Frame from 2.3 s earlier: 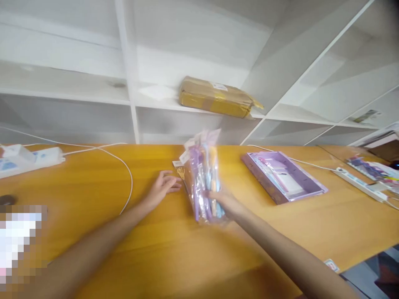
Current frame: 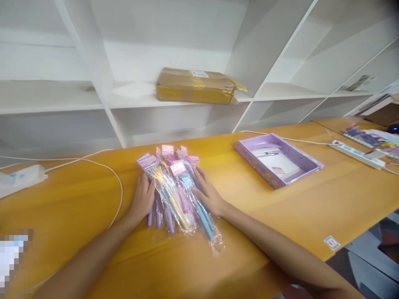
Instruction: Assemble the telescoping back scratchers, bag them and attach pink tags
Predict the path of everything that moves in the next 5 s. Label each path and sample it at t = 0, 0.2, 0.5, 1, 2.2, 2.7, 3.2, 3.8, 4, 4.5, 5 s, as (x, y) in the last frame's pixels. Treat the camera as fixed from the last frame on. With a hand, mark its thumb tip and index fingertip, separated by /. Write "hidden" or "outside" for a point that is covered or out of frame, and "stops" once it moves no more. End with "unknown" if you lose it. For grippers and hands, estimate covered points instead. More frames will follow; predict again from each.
bunch of bagged back scratchers: (175, 191) (163, 191) (127, 188) (90, 192) (93, 189) stops
pink claw back scratcher: hidden hidden hidden hidden (180, 209) (175, 230) (178, 239) (180, 245) (181, 247) (181, 249) (182, 251)
pink handle grip: hidden hidden hidden hidden (195, 235) (177, 263) (179, 271) (182, 281) (181, 284) stops
clear plastic bag: hidden hidden hidden hidden (189, 225) (177, 244) (179, 247) (181, 254) (181, 256) (181, 257) (182, 259)
pink paper tag: hidden hidden hidden hidden (166, 181) (171, 191) (175, 198) (174, 203) (175, 204) (178, 205) (181, 207)
bagged blue back scratcher: (203, 212) (184, 212) (142, 205) (103, 209) (106, 206) stops
right hand: (190, 190)/(191, 168) (170, 193)/(179, 165) (129, 190)/(143, 162) (88, 198)/(107, 165) (180, 199)/(183, 199) (180, 203)/(187, 211) (181, 202)/(179, 191) (183, 205)/(178, 200) (182, 203)/(179, 201) (183, 199)/(179, 192) (183, 197)/(179, 192)

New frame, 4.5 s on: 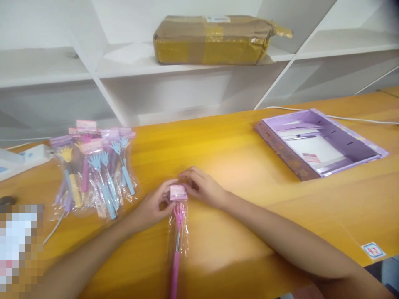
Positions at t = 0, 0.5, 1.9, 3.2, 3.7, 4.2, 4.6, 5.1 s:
pink claw back scratcher: (178, 238) (179, 240) (176, 238) (167, 225) (173, 223) (177, 188) (176, 197) (175, 190)
pink handle grip: (175, 274) (175, 276) (169, 276) (162, 265) (163, 259) (170, 214) (170, 214) (168, 212)
clear plastic bag: (178, 246) (177, 248) (174, 248) (165, 237) (168, 240) hidden (291, 96) (247, 148)
left hand: (177, 204)/(180, 181) (176, 207)/(178, 184) (174, 205)/(183, 184) (166, 187)/(163, 166) (169, 212)/(179, 191) (175, 227)/(178, 221) (173, 217)/(177, 222) (171, 208)/(172, 215)
right hand: (184, 186)/(179, 178) (184, 184)/(180, 179) (184, 187)/(185, 190) (186, 180)/(186, 184) (184, 178)/(182, 181) (251, 80)/(232, 113) (370, 31)/(356, 65) (237, 112)/(239, 122)

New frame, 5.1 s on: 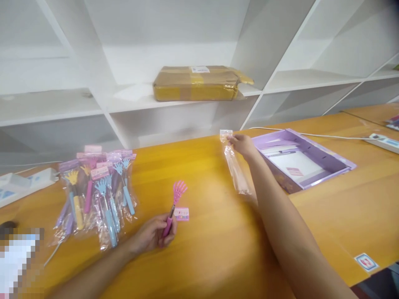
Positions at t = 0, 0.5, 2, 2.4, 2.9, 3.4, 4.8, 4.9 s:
pink claw back scratcher: (173, 208) (181, 207) (202, 268) (206, 283) (185, 290) (187, 294) (216, 158) (215, 159)
pink handle grip: (166, 229) (170, 227) (176, 253) (177, 264) (177, 282) (175, 284) (155, 172) (155, 171)
left hand: (170, 225)/(171, 233) (173, 224)/(181, 229) (171, 233)/(169, 249) (175, 242)/(173, 260) (181, 255)/(167, 269) (180, 257)/(164, 272) (158, 179)/(158, 173) (160, 177)/(160, 172)

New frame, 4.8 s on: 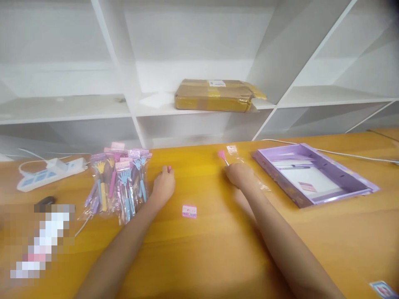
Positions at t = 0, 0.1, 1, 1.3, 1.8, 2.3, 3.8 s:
blue claw back scratcher: hidden hidden hidden hidden (180, 236) (180, 245) (182, 248)
pink and purple paper tag: hidden hidden hidden hidden (199, 203) (198, 210) (202, 212)
left hand: (171, 176)/(171, 171) (172, 175)/(172, 170) (140, 166)/(130, 156) (139, 165)/(133, 156) (195, 228)/(192, 198) (191, 236)/(196, 215) (198, 240)/(202, 219)
right hand: (227, 168)/(231, 172) (227, 168)/(231, 172) (226, 163)/(229, 170) (242, 157)/(241, 166) (209, 199)/(208, 200) (210, 215)/(216, 222) (217, 204)/(209, 210)

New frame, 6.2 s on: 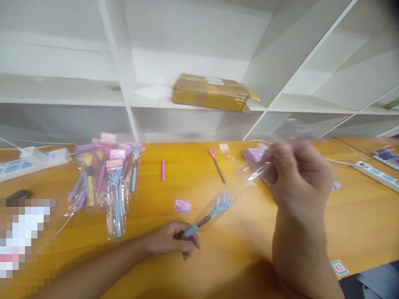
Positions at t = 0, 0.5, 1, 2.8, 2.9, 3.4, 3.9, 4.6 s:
blue claw back scratcher: (207, 218) (202, 219) (201, 220) (196, 210) (196, 211) (206, 233) (207, 231) (242, 180)
blue handle grip: (190, 232) (188, 231) (188, 232) (185, 227) (184, 229) (179, 225) (175, 221) (149, 176)
left hand: (195, 248)/(197, 249) (194, 232)/(195, 244) (195, 231)/(194, 242) (189, 220)/(194, 237) (189, 221)/(194, 237) (181, 230)/(180, 234) (166, 214)/(166, 220) (152, 183)/(150, 168)

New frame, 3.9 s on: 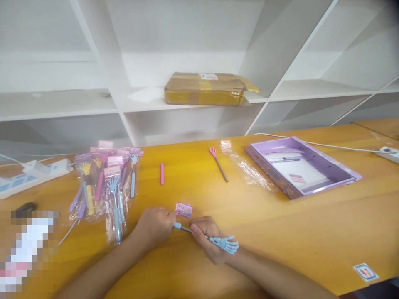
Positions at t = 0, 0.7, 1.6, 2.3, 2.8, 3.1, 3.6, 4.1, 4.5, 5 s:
blue claw back scratcher: (206, 238) (243, 179) hidden (210, 164) stops
blue handle grip: (176, 225) (149, 180) (159, 174) stops
bagged blue back scratcher: (115, 212) (115, 212) (115, 212) (114, 214) (116, 216) (122, 228) (169, 276) (182, 270) (184, 272) (185, 269)
left hand: (166, 219)/(166, 224) (151, 188)/(148, 173) (154, 195)/(165, 183) (113, 172)/(109, 167) (114, 174)/(109, 171) (123, 173)/(120, 174) (178, 209)/(177, 207) (187, 233)/(187, 207) (188, 240)/(185, 202) (189, 237)/(191, 208)
right hand: (191, 226)/(203, 239) (237, 172)/(234, 177) unknown

